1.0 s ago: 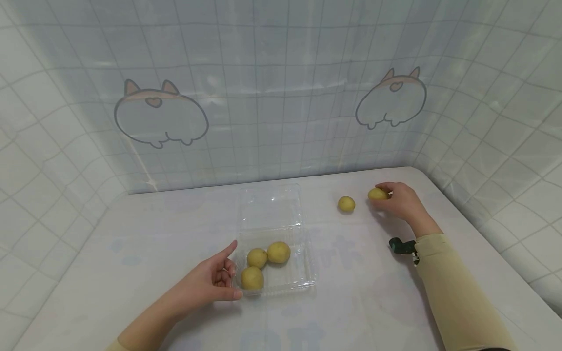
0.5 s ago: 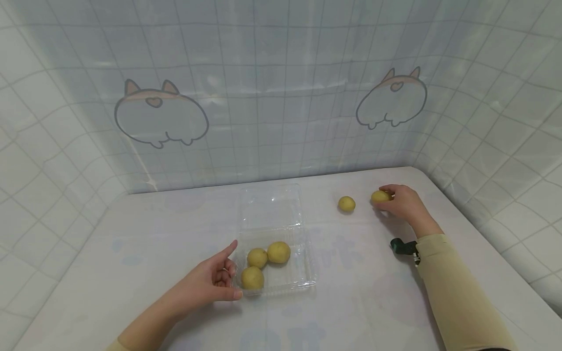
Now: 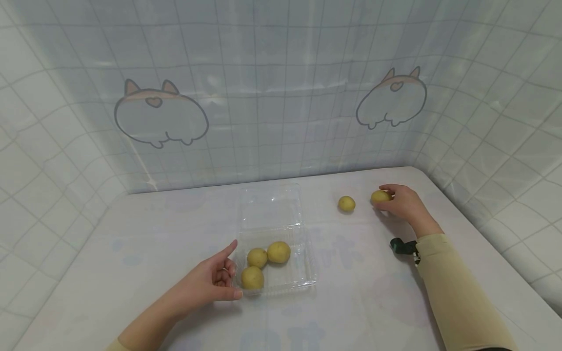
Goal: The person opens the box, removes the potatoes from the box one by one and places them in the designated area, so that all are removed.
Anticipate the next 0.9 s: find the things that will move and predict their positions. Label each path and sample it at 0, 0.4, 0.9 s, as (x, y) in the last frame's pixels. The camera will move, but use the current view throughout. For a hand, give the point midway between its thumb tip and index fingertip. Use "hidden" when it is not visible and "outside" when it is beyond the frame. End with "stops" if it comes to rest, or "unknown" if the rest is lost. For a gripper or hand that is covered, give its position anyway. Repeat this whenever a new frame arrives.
right hand: (372, 196) (372, 196) (371, 184)

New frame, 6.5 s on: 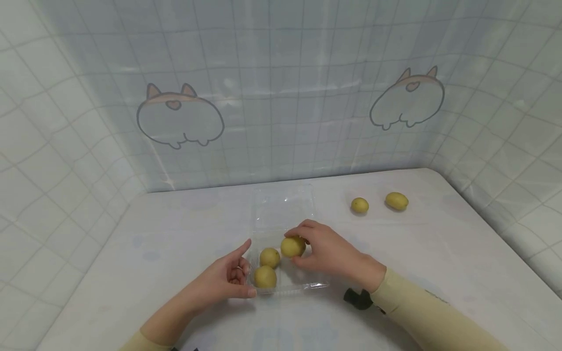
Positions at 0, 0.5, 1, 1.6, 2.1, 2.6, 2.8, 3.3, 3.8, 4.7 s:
large yellow potato: (293, 247) (300, 238) (313, 232) (330, 229) (342, 231) (348, 235) (350, 236) stops
right hand: (282, 251) (290, 243) (302, 236) (319, 233) (332, 235) (338, 238) (340, 240) (342, 242) stops

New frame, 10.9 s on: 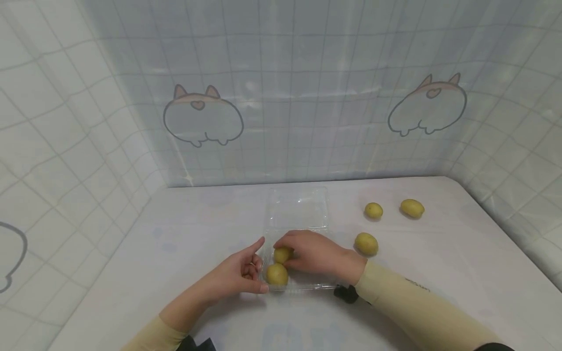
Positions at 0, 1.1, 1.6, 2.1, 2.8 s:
small yellow potato: (283, 254) (300, 242) (315, 234) (332, 228) (357, 225)
right hand: (272, 260) (288, 247) (304, 240) (322, 233) (348, 230)

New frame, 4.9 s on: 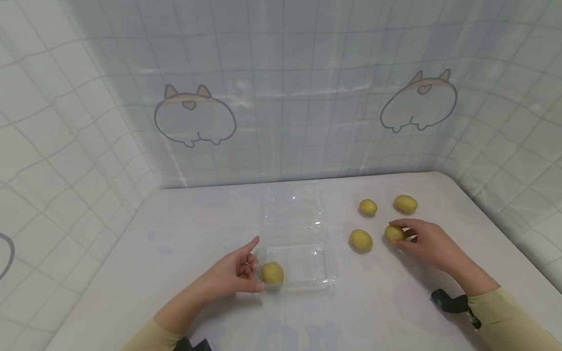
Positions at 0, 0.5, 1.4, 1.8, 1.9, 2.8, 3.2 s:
right hand: (387, 236) (386, 239) (386, 239) (385, 240) (385, 240) (386, 229) (371, 226)

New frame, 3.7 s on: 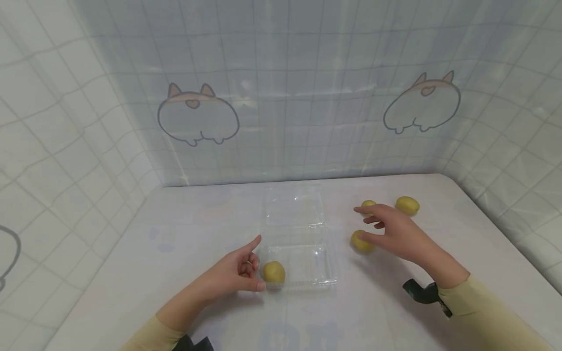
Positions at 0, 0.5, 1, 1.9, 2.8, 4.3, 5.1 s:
round yellow potato: (274, 273) (274, 273) (274, 273) (274, 273) (273, 272) (274, 264) (275, 260)
right hand: (351, 226) (326, 228) (305, 237) (276, 257) (264, 276) (263, 267) (265, 263)

